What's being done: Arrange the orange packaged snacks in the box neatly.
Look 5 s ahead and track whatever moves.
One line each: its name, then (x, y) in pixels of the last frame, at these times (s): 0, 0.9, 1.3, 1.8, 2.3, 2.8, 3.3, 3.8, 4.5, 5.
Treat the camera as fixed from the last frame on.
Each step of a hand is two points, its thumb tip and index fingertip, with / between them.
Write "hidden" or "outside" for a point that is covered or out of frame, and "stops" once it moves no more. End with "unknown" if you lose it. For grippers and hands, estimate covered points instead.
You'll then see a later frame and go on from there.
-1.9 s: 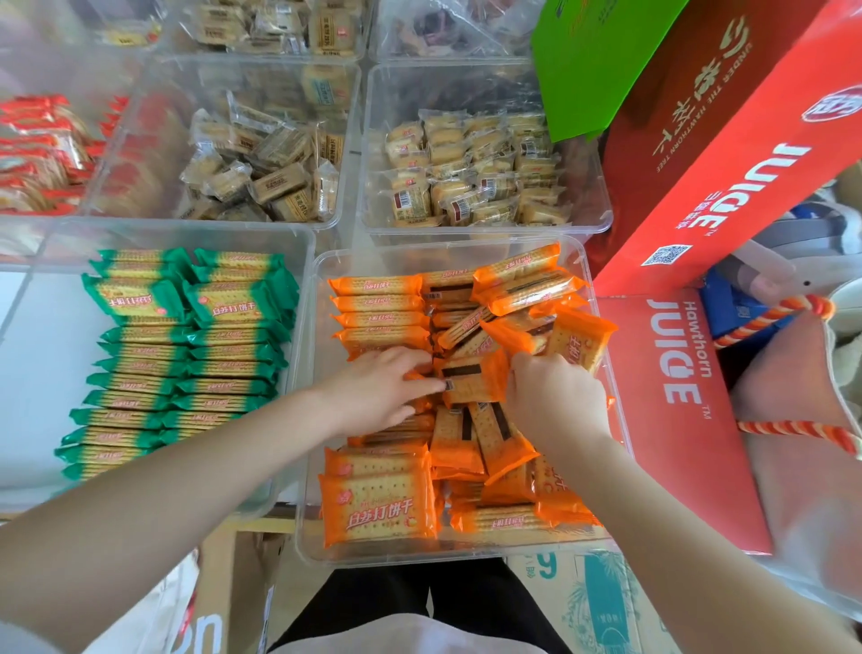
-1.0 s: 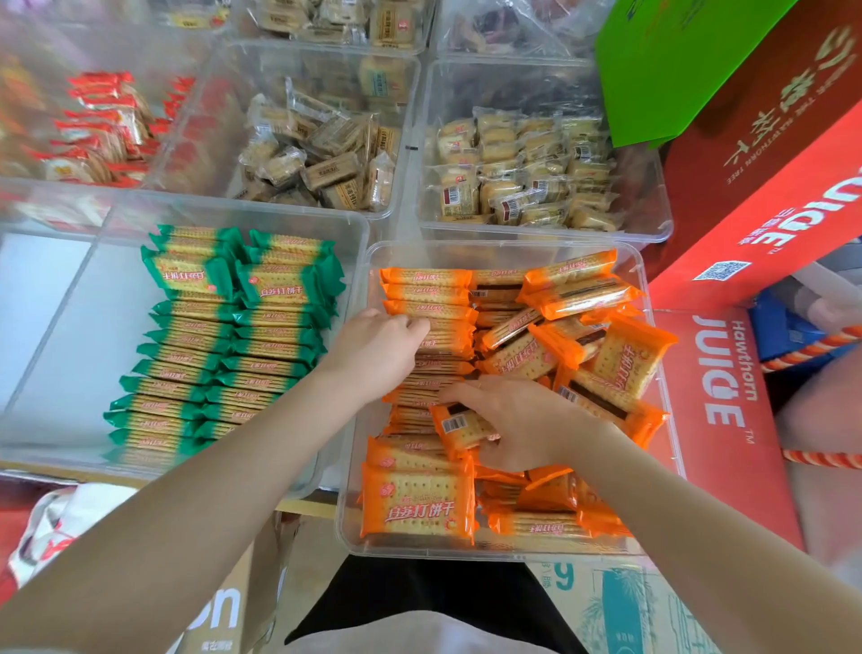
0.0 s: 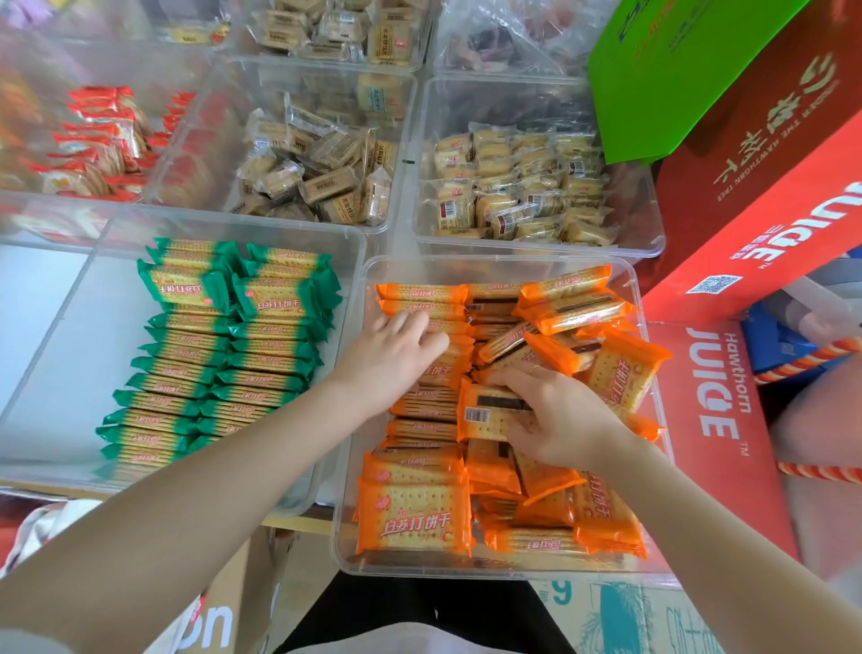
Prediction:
orange cracker packet: (493, 413) (433, 351) (437, 363) (437, 346) (443, 360) (443, 360) hidden hidden hidden hidden
orange cracker packet: hidden hidden (443, 416) (437, 375) (442, 383) (439, 387) (438, 374) (442, 376) hidden hidden
orange cracker packets: (415, 511) (415, 511) (415, 511) (415, 511) (411, 519) (411, 493) (423, 421) (429, 418) (419, 456) (419, 456)
left hand: (379, 369)/(416, 351) (403, 344)/(426, 330) (400, 347)/(410, 349) (429, 365)/(424, 345) (429, 369)/(427, 345) (426, 373)/(421, 355) (431, 380)/(428, 357) (430, 412)/(437, 318) (398, 420)/(429, 349) (421, 421)/(438, 344)
right hand: (506, 417)/(479, 375) (458, 399)/(454, 380) (458, 423)/(447, 385) (461, 392)/(457, 365) (412, 508)/(417, 442) (424, 508)/(416, 458) (449, 436)/(448, 385) (454, 385)/(483, 335) (505, 387)/(497, 346) (483, 366)/(475, 343)

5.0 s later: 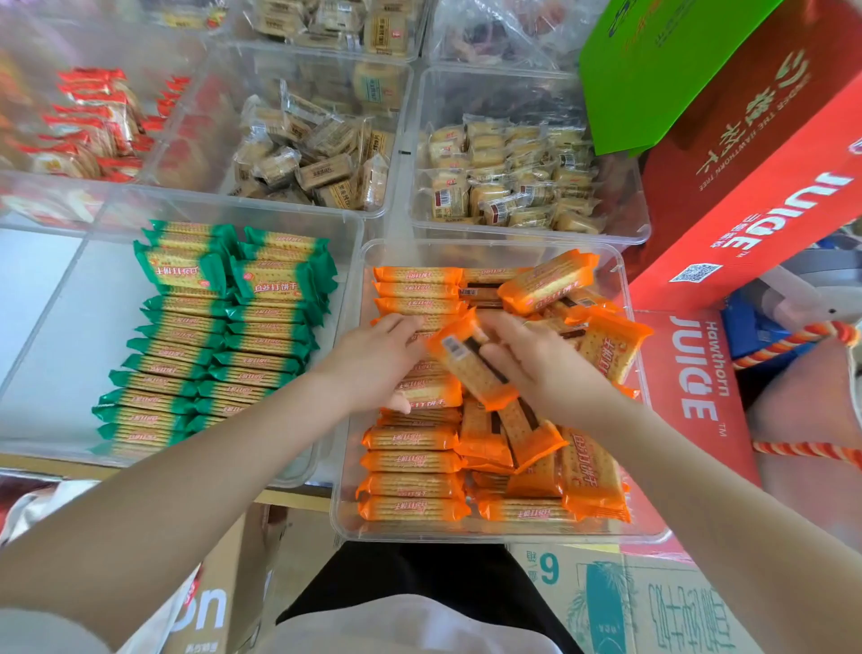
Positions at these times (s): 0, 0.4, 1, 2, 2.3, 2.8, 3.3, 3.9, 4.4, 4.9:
orange cracker packet: (471, 361) (433, 429) (448, 387) (427, 396) (427, 396) (432, 397) hidden hidden hidden hidden
orange cracker packet: (583, 395) (583, 395) (583, 395) (583, 395) (583, 395) (583, 395) (583, 395) (572, 400) (569, 411) (567, 413)
orange cracker packets: (550, 282) (550, 282) (550, 282) (550, 282) (550, 282) (550, 282) (550, 282) (550, 282) (558, 278) (525, 263)
left hand: (417, 399)/(434, 326) (396, 391)/(434, 336) (404, 394)/(435, 337) (400, 450)/(382, 424) (375, 432)/(381, 423) (432, 454)/(433, 340) (443, 482)/(446, 357) (464, 386)/(467, 325) (534, 310)/(517, 257) (498, 274)/(487, 246)
right hand: (478, 342)/(470, 321) (432, 440)/(437, 407) (461, 399)/(459, 371) (449, 395)/(451, 376) (432, 410)/(453, 412) (445, 366)/(471, 320) (473, 416)/(450, 407) (530, 366)/(567, 285) (511, 379)/(564, 283) (533, 371)/(555, 313)

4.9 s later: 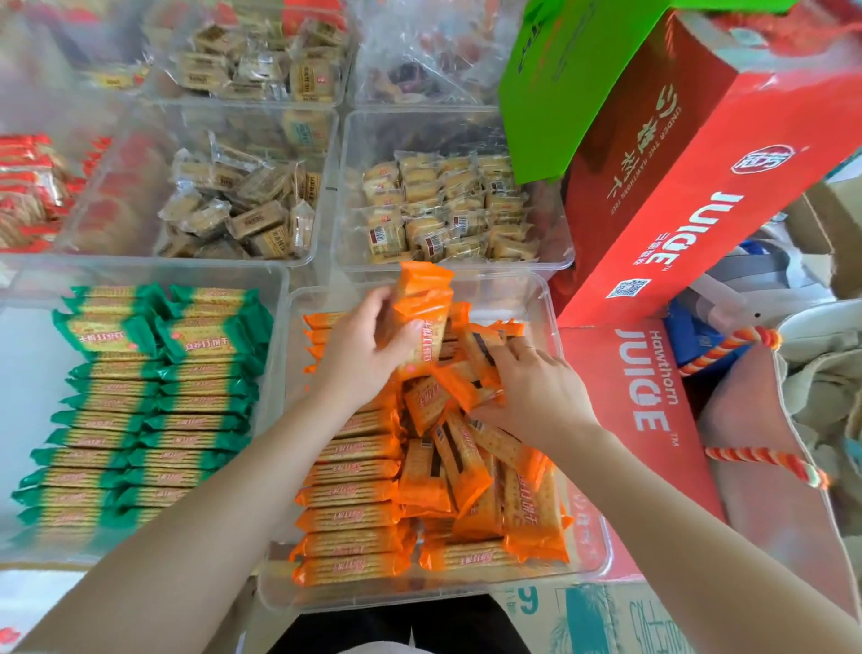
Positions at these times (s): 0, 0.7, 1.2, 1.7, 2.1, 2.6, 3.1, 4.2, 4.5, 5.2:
orange cracker packet: hidden hidden hidden (448, 387) (447, 391) (467, 353) (363, 413) stops
orange cracker packet: (508, 448) (429, 433) (349, 426) hidden hidden hidden hidden hidden hidden hidden
orange cracker packets: (419, 317) (382, 352) (323, 392) (345, 346) (345, 346) (352, 363) (319, 351) (313, 346) stops
orange cracker packet: hidden (352, 447) (352, 447) (386, 453) (378, 482) (326, 517) stops
orange cracker packet: hidden hidden hidden (465, 469) (465, 469) (465, 469) (465, 469) (469, 487) (372, 494) (395, 466)
left hand: (418, 317)/(408, 288) (366, 368)/(361, 329) (315, 420)/(308, 378) (383, 460)/(390, 416) (428, 458)/(442, 398) (377, 330)/(387, 287) (326, 368)/(336, 333) (457, 486)/(478, 439) (424, 458)/(463, 417) (429, 337)/(444, 303)
right hand: (470, 407)/(488, 346) (386, 368)/(401, 356) (308, 321)/(317, 317) (465, 391)/(485, 364) (438, 397)/(474, 373) (486, 356)/(490, 338) (402, 401)/(390, 387) (479, 428)/(486, 395) (519, 387)/(499, 358) (484, 364)/(482, 351)

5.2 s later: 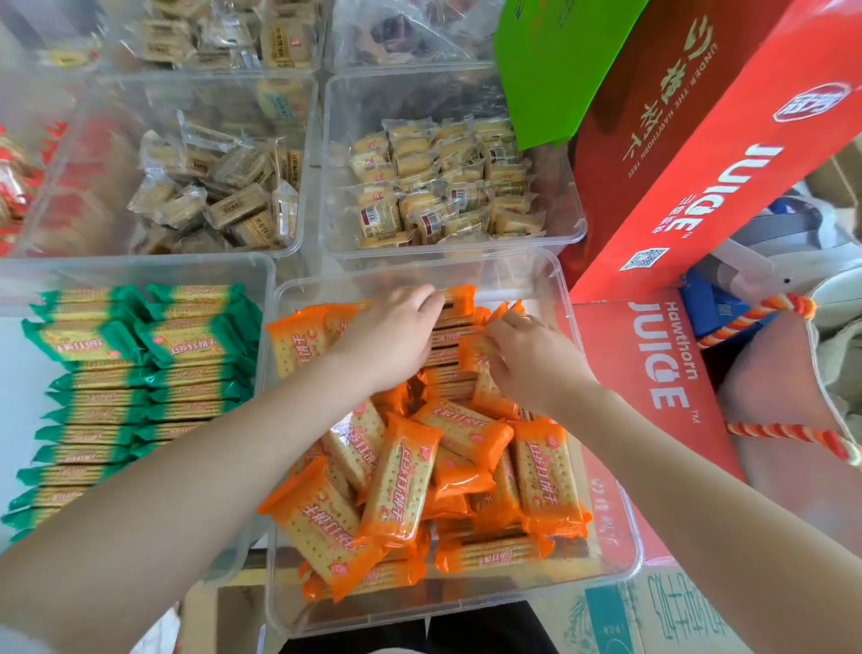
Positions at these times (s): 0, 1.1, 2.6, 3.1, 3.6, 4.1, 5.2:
orange cracker packets: (462, 434) (462, 434) (462, 434) (486, 453) (425, 362) (336, 450) (385, 461)
orange cracker packet: hidden (464, 397) (476, 399) (507, 373) (539, 331) (394, 305) (424, 345)
left hand: (431, 327)/(445, 288) (410, 314)/(421, 322) (463, 377)/(458, 371) (483, 490)/(478, 405) (422, 339)/(399, 320) (347, 413)/(322, 348) (433, 412)/(472, 392)
right hand: (492, 353)/(488, 338) (464, 355)/(468, 322) (473, 408)/(474, 363) (491, 368)/(519, 345) (530, 343)/(546, 323) (390, 302)/(401, 288) (452, 513)/(431, 437)

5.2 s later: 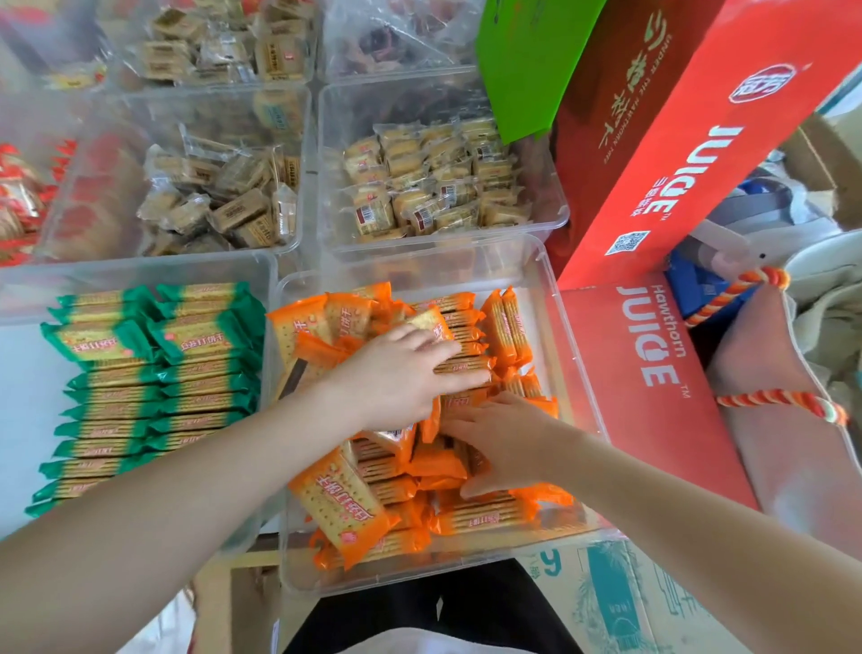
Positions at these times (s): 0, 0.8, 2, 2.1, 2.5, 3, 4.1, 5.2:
orange cracker packet: (420, 328) hidden (417, 300) stops
orange cracker packet: (504, 326) (472, 283) (489, 284) stops
orange cracker packet: hidden (454, 312) (454, 312) (454, 312) (454, 312) (454, 312) (454, 312) (478, 362)
orange cracker packet: (535, 451) (535, 451) (535, 451) (535, 451) (512, 475) (474, 477) (463, 480) (463, 480)
left hand: (431, 388)/(468, 370) (385, 347)/(409, 299) (448, 387)/(474, 316) (446, 363)/(483, 333) (433, 371)/(448, 382) (432, 377)/(443, 383) (443, 382)/(445, 384) (457, 412)/(428, 396)
right hand: (453, 484)/(431, 416) (478, 305)/(492, 305) (476, 358)/(488, 343) (474, 355)/(491, 335) (484, 392)/(497, 399) (486, 406)/(494, 392) (535, 400)/(516, 388) (510, 344)/(505, 320)

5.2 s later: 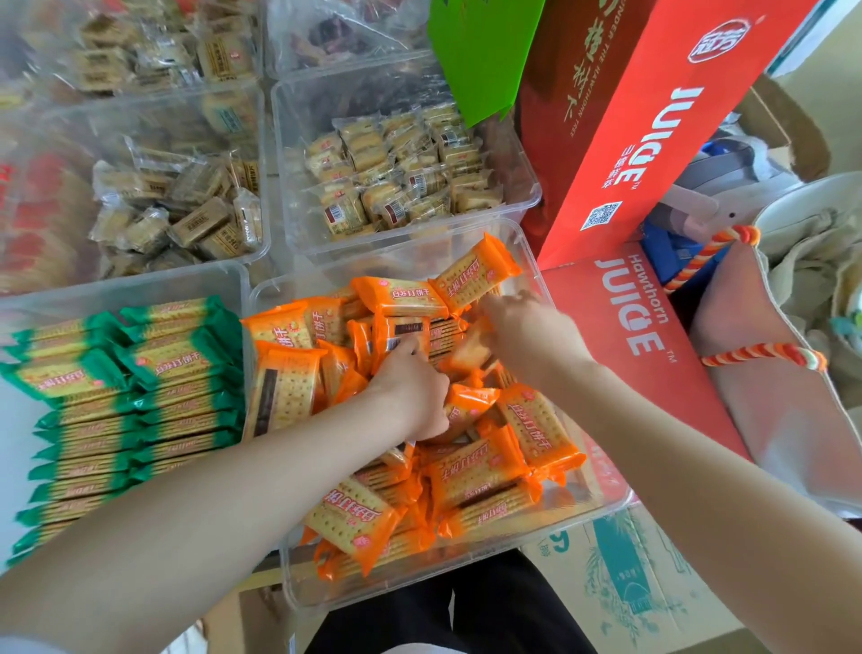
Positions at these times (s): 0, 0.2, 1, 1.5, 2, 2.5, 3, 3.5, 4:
orange cracker packet: (469, 351) (479, 290) (461, 328) stops
orange cracker packet: hidden hidden hidden hidden (475, 406) (507, 331) (479, 376) (446, 409) (431, 412)
left hand: (452, 404)/(420, 391) (453, 406)/(423, 394) (455, 395)/(445, 351) (444, 387)/(428, 354) (440, 392)/(427, 343) (443, 401)/(449, 348) (444, 414)/(444, 386) (419, 407)/(437, 369) (387, 402)/(393, 405)
right hand: (497, 329)/(490, 306) (503, 299)/(513, 269) (478, 422)/(486, 426) (476, 403)/(474, 403) (497, 397)/(488, 410) (517, 340)/(525, 321) (491, 381)/(479, 343) (512, 425)/(490, 410) (445, 434)/(439, 397)

